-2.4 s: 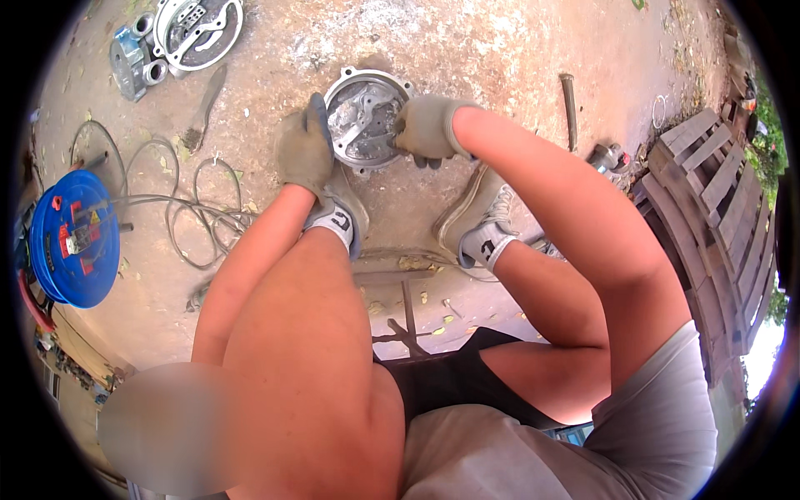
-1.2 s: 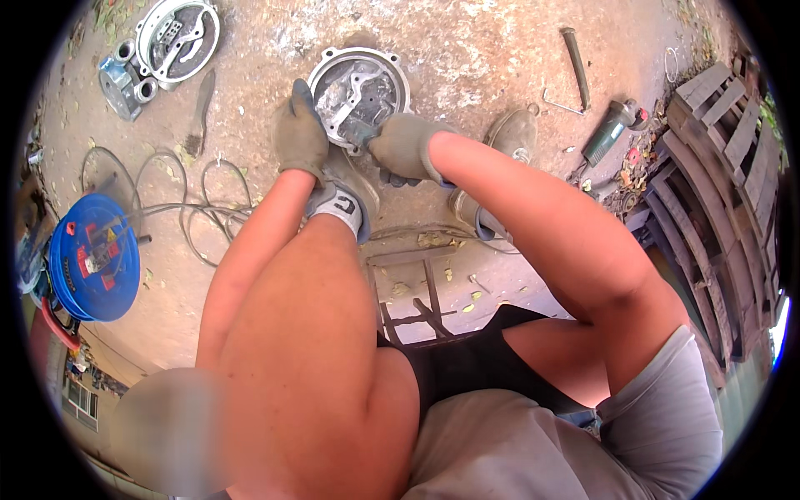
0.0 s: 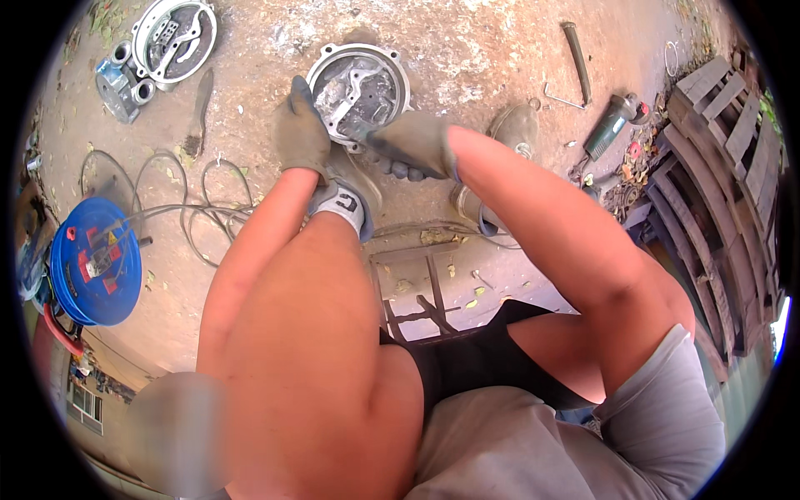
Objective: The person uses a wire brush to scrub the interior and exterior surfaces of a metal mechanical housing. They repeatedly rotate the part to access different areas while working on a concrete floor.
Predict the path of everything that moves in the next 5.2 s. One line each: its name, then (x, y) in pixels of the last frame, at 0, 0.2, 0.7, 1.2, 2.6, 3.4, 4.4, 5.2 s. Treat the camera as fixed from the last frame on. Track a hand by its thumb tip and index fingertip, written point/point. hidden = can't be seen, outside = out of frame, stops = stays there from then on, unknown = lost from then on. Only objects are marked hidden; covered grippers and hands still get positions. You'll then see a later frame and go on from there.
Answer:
flat metal scraper blade: (362, 135) (351, 127) (361, 129) (363, 128) (356, 129) (377, 86) (337, 108) (345, 116)
right hand: (366, 151)/(376, 165) (388, 164)/(385, 156) (378, 164)/(381, 163) (378, 154)/(392, 155) (364, 150)/(371, 164) (387, 96)/(398, 101) (338, 119)/(331, 130) (345, 129)/(343, 138)

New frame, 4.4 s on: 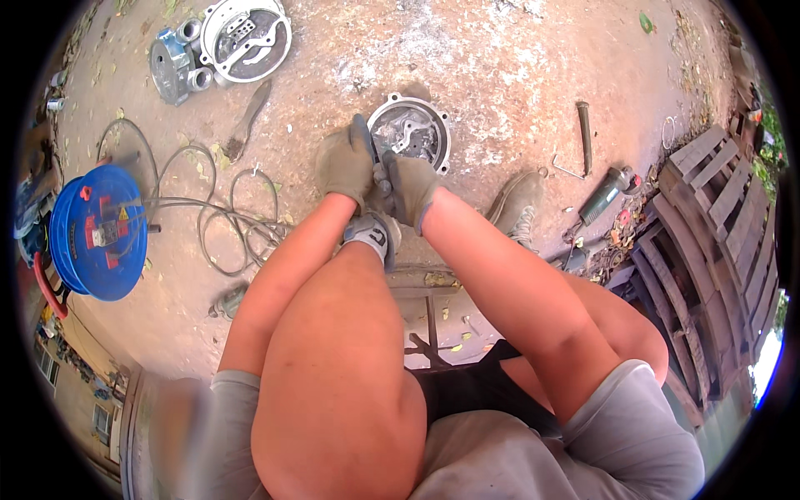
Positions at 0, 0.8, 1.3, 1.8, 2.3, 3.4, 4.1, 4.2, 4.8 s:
flat metal scraper blade: (381, 150) (386, 159) (421, 144) hidden hidden (403, 140) (396, 145) (390, 154) (387, 155)
right hand: (380, 160)/(373, 169) (384, 170)/(381, 178) (421, 154)/(422, 144) (405, 154)/(404, 145) (426, 145)/(418, 137) (418, 145)/(422, 141) (424, 149)/(409, 137) (411, 166)/(403, 157) (403, 175)/(390, 153)

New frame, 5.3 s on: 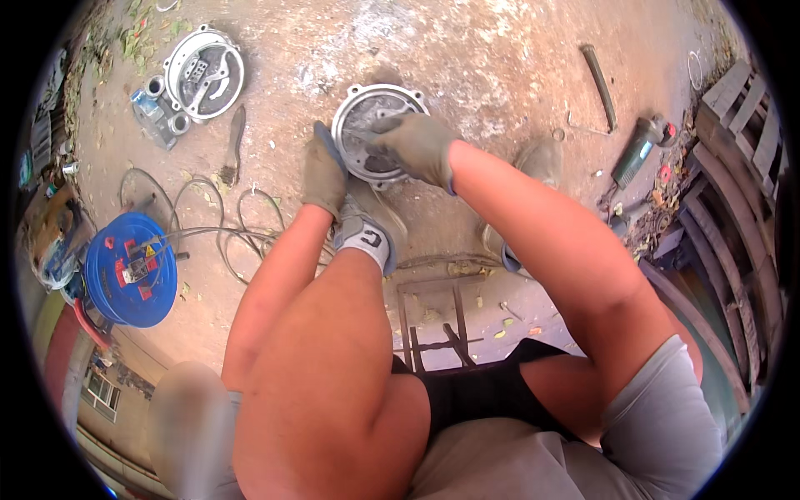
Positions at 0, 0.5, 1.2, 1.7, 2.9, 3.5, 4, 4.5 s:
round metal housing: (380, 134) (390, 133) (395, 128) stops
flat metal scraper blade: (368, 136) (373, 115) (392, 134) (371, 144) (363, 139) (374, 130) (369, 139) (374, 146)
left hand: (319, 124)/(344, 135) (330, 126)/(344, 138) (338, 122)/(353, 128) stops
right hand: (378, 162)/(373, 143) (403, 108)/(402, 106) (399, 147)/(407, 143) (371, 160)/(380, 143) (360, 152)/(372, 137) (372, 156)/(371, 139) (366, 155)/(372, 137) (381, 157)/(380, 139)

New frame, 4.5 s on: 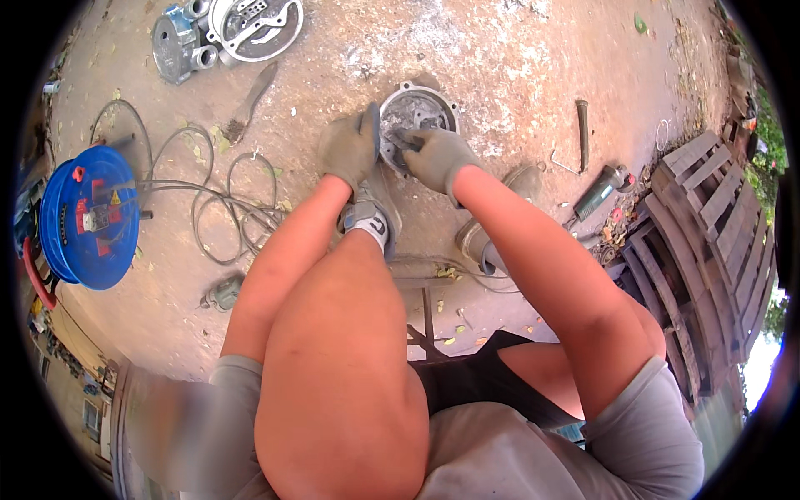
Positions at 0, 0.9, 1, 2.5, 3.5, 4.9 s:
round metal housing: (418, 127) (414, 130) (414, 129) (413, 131) (381, 137) outside
flat metal scraper blade: (399, 140) (395, 136) (399, 133) (414, 108) (520, 86) (530, 123)
left hand: (370, 109)/(367, 125) (368, 105)/(365, 124) (368, 106)/(367, 124) (364, 107)/(359, 131) (344, 104)/(357, 118) outside
right hand: (407, 152)/(402, 135) (405, 150)/(397, 130) (415, 142)/(407, 119) (422, 113)/(422, 100) (534, 118)/(525, 91) (539, 139)/(536, 122)

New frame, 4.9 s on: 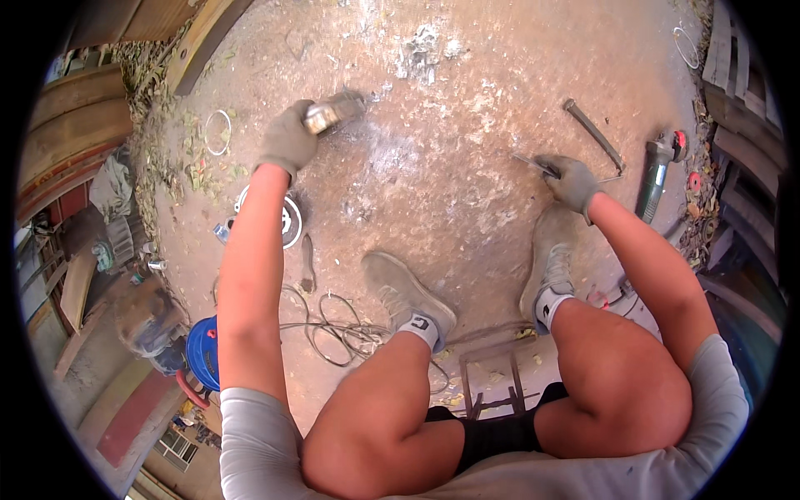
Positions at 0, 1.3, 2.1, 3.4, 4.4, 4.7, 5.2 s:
round metal housing: (332, 114) (431, 254) (448, 260) (450, 257) (451, 258) (451, 258) (459, 257)
flat metal scraper blade: (534, 164) (456, 242) (456, 243) (452, 237) (448, 244) (452, 241) (460, 242)
left hand: (311, 124)/(310, 102) (412, 265)/(407, 254) (420, 254)/(417, 258) (416, 271)/(420, 242) (418, 274)/(416, 250) (419, 275)/(416, 249) (428, 274)/(430, 247)
right hand: (550, 175)/(541, 157) (483, 250)/(466, 233) (468, 258)/(462, 238) (465, 247)/(464, 233) (459, 254)/(456, 238) (461, 247)/(457, 236) (466, 249)/(466, 231)

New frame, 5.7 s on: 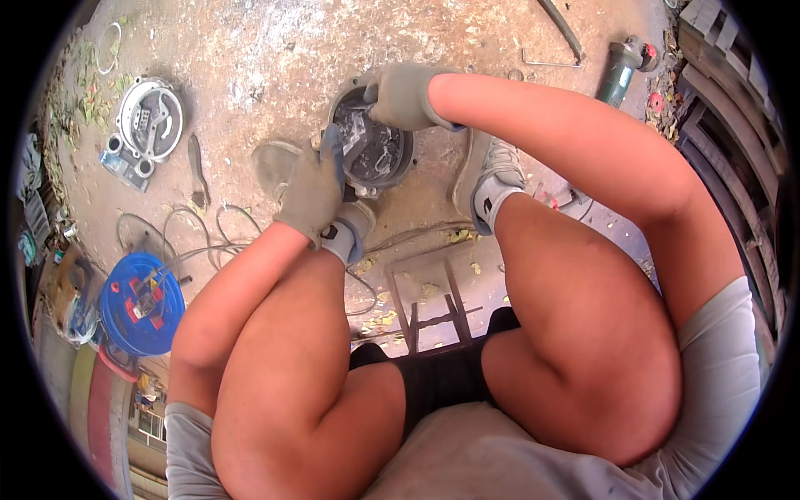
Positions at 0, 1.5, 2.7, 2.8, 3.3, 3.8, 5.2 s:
flat metal scraper blade: (360, 105) (365, 115) (377, 109) (372, 108) (368, 109) (362, 120) hidden
right hand: (379, 118)/(376, 108) (380, 123)/(377, 112) (390, 118)/(385, 99) (389, 115)/(381, 101) (378, 121)/(383, 108) (388, 123)/(374, 113) (405, 125)/(395, 119)

